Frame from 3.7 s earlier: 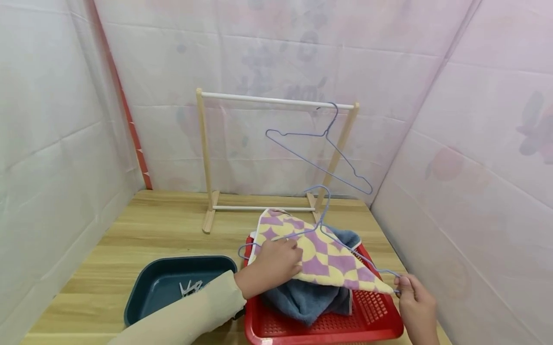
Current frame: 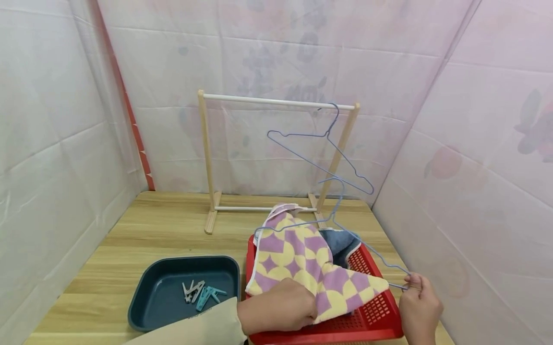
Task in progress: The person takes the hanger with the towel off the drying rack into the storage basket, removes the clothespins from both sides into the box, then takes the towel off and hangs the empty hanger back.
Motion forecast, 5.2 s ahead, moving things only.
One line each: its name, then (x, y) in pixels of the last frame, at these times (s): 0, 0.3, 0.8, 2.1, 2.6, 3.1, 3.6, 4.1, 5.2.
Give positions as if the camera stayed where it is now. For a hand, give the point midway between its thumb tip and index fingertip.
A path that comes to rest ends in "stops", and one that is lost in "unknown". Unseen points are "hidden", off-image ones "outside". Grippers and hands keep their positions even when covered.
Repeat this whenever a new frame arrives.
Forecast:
blue wire hanger: (331, 235) (332, 235) (330, 235) (335, 230) (337, 232) (345, 231) (338, 231) (338, 231) (331, 238)
purple and yellow patterned towel: (304, 268) (305, 268) (309, 270) (312, 270) (313, 273) (312, 274) (312, 284) (309, 280) (305, 273)
left hand: (324, 329) (317, 313) (305, 266) (315, 269) (319, 295) (306, 285) (347, 271) (359, 278) (335, 305)
right hand: (426, 280) (425, 281) (414, 278) (425, 275) (434, 275) (448, 275) (440, 277) (442, 274) (440, 272)

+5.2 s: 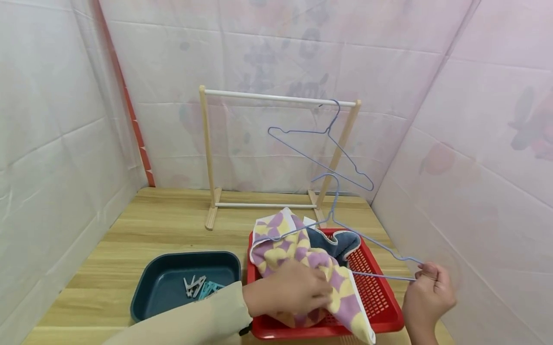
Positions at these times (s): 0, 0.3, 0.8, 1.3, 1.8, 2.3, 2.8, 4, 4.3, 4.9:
blue wire hanger: (332, 234) (330, 233) (326, 232) (332, 230) (333, 230) (331, 232) (329, 233) (348, 215) stops
purple and yellow patterned towel: (306, 268) (311, 279) (312, 275) (316, 270) (322, 273) (323, 285) (323, 290) (329, 277) stops
left hand: (336, 299) (332, 257) (329, 250) (339, 267) (341, 305) (331, 332) (320, 252) (301, 269) (290, 287) (298, 263)
right hand: (439, 267) (439, 266) (423, 265) (431, 263) (444, 264) (446, 262) (444, 261) (467, 244) (473, 240) (472, 240)

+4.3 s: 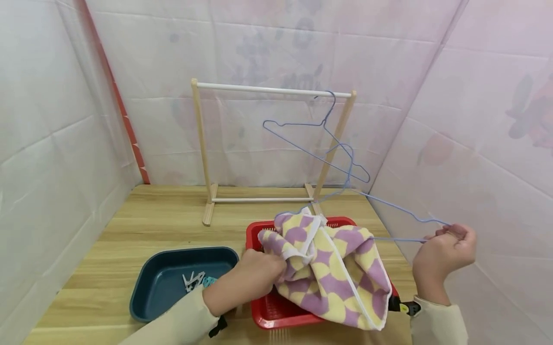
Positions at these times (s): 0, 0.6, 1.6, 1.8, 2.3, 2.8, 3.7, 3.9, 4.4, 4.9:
blue wire hanger: (348, 203) (346, 205) (352, 205) (354, 203) (355, 202) (352, 203) (335, 199) (331, 198) (327, 186) (317, 175)
left hand: (289, 281) (296, 257) (302, 259) (298, 298) (276, 270) (297, 245) (350, 205) (348, 209) (336, 213) (311, 220)
right hand: (468, 230) (467, 229) (475, 229) (478, 227) (480, 226) (474, 227) (450, 227) (448, 224) (442, 207) (429, 187)

